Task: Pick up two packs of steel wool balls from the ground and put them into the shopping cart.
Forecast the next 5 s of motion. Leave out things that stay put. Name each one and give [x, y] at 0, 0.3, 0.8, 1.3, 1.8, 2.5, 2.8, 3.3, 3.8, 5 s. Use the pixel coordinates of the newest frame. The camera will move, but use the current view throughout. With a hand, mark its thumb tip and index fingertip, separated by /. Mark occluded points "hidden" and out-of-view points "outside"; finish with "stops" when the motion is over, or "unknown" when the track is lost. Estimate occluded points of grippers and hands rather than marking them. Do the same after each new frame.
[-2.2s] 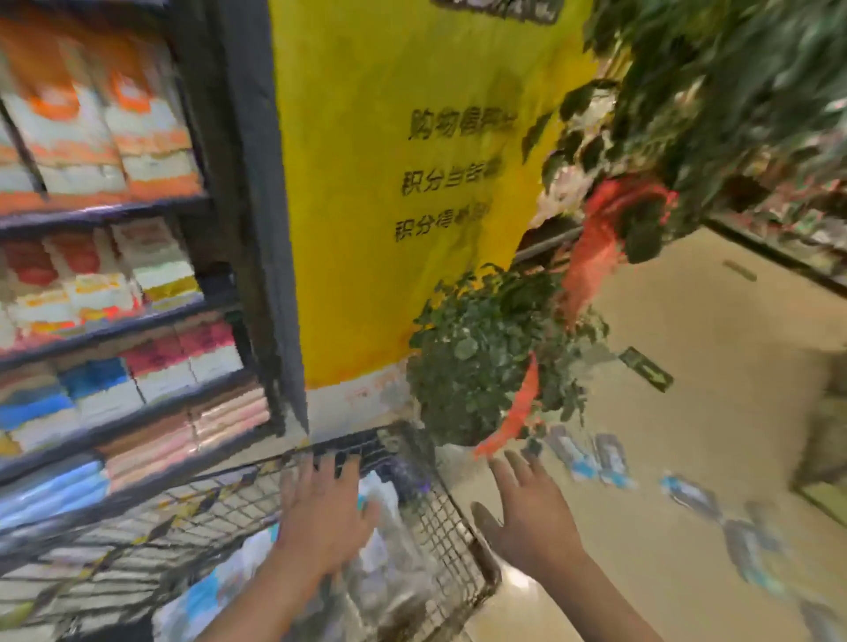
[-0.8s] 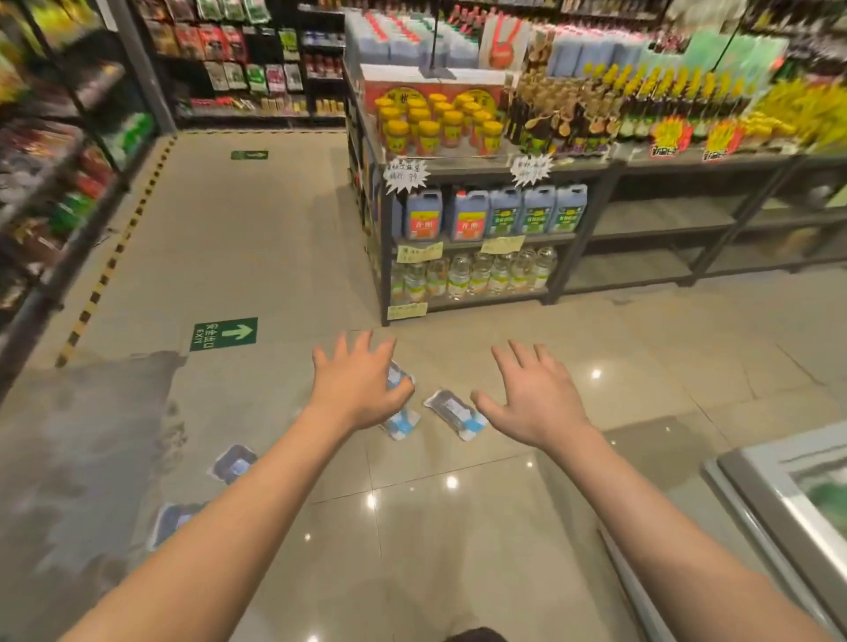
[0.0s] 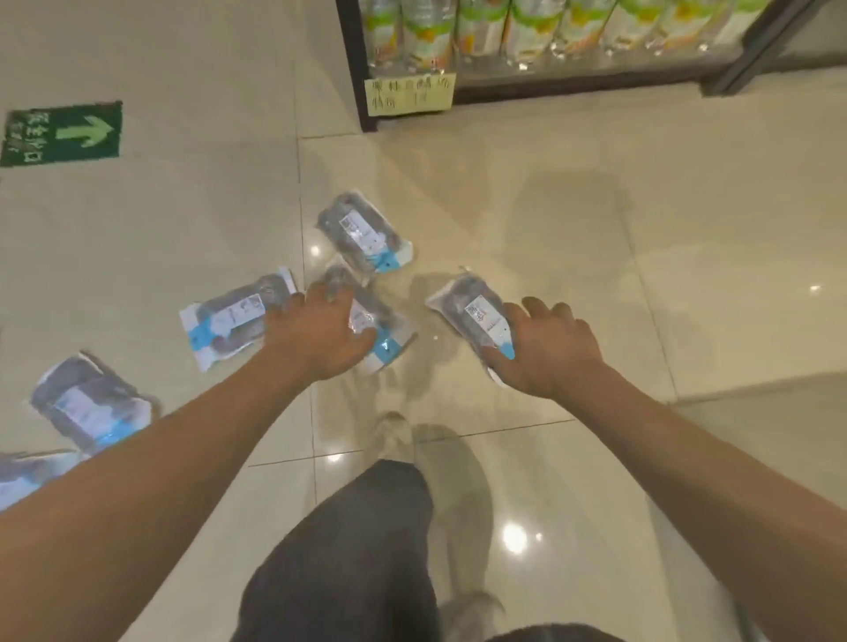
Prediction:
steel wool pack with blue and white label: [476, 319] [480, 322] [484, 319] [477, 320] [401, 333] hidden hidden hidden hidden hidden
steel wool pack with blue and white label: [369, 319] [361, 316] [377, 353] [368, 343] [145, 427] hidden hidden hidden hidden hidden
left hand: [376, 329]/[349, 291] [356, 334]/[369, 306] [392, 350]/[370, 341] [382, 349]/[376, 345] [128, 426]/[131, 408] unknown
right hand: [485, 346]/[511, 314] [462, 330]/[482, 296] [477, 331]/[471, 330] [465, 342]/[480, 336] [384, 365]/[394, 343] unknown

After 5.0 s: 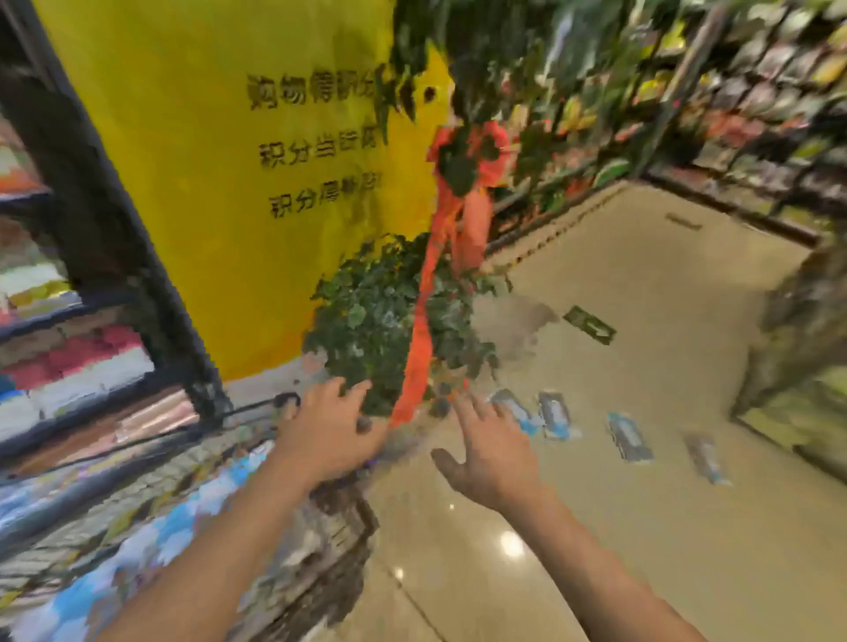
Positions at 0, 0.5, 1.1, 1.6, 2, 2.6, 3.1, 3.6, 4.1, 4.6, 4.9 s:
steel wool pack with blue and white label: [707, 458] [707, 458] [707, 458] [707, 458] [707, 458] [697, 459] [710, 478] [758, 430] [834, 298] [769, 274] [750, 343]
steel wool pack with blue and white label: [630, 437] [630, 437] [630, 437] [630, 437] [630, 437] [638, 437] [647, 439] [709, 398] [796, 281] [805, 284] [833, 388]
left hand: [387, 423]/[367, 381] [746, 454]/[713, 416] [840, 365]/[813, 348] [836, 362]/[807, 350] [697, 410]/[678, 398] [648, 457]/[633, 435] [653, 447]/[645, 441] [714, 396]/[696, 392] [795, 266]/[771, 277] [796, 270]/[785, 280] [839, 380]/[818, 397]
right hand: [434, 451]/[453, 400] outside outside outside [761, 449]/[768, 447] [705, 467]/[698, 451] [704, 469]/[713, 477] [771, 408]/[768, 423] outside [804, 253]/[790, 254] [795, 318]/[774, 316]

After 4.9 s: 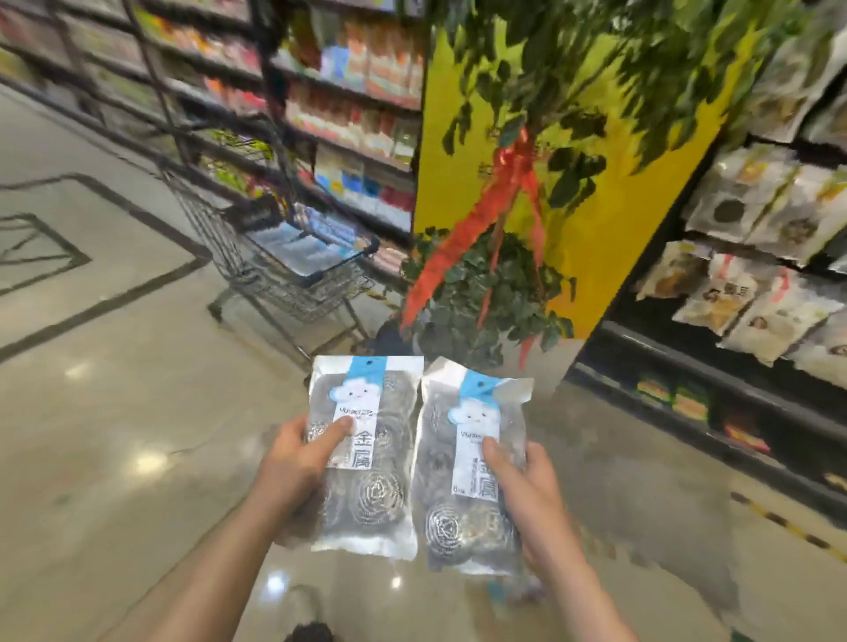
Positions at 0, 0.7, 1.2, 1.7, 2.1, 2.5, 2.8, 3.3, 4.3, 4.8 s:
steel wool pack with blue and white label: [471, 467] [258, 258] [282, 194] [307, 231] [317, 254] stops
steel wool pack with blue and white label: [361, 455] [181, 268] [234, 190] [274, 207] [295, 245] stops
left hand: [354, 424]/[347, 431] [169, 249]/[172, 257] [231, 177]/[232, 181] [278, 196]/[274, 200] [295, 236]/[290, 236] [299, 200]/[307, 203] [318, 186]/[337, 195] [347, 267]/[377, 274] [500, 487]/[506, 484] [484, 501]/[500, 513]
right hand: [480, 449]/[493, 448] [261, 241]/[275, 245] [286, 181]/[297, 185] [307, 212]/[324, 230] [312, 240]/[336, 244] [310, 211]/[329, 218] [315, 198]/[343, 213] [303, 310]/[328, 340] [494, 526]/[512, 543] [507, 584]/[514, 563]

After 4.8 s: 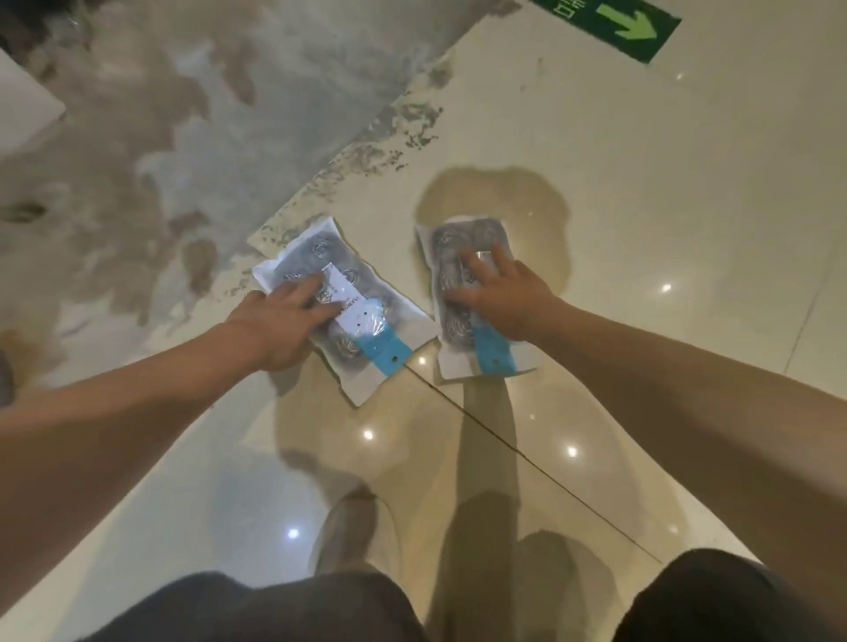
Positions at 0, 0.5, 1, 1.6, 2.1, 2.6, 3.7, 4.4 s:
steel wool pack with blue and white label: [476, 297] [521, 329] [531, 365] hidden hidden hidden hidden hidden
steel wool pack with blue and white label: [344, 310] [324, 358] [317, 363] hidden hidden hidden hidden hidden
left hand: [304, 334]/[339, 298] [315, 371]/[272, 346] [322, 376]/[302, 386] unknown
right hand: [486, 316]/[447, 291] [507, 328]/[559, 328] [518, 358]/[560, 352] unknown

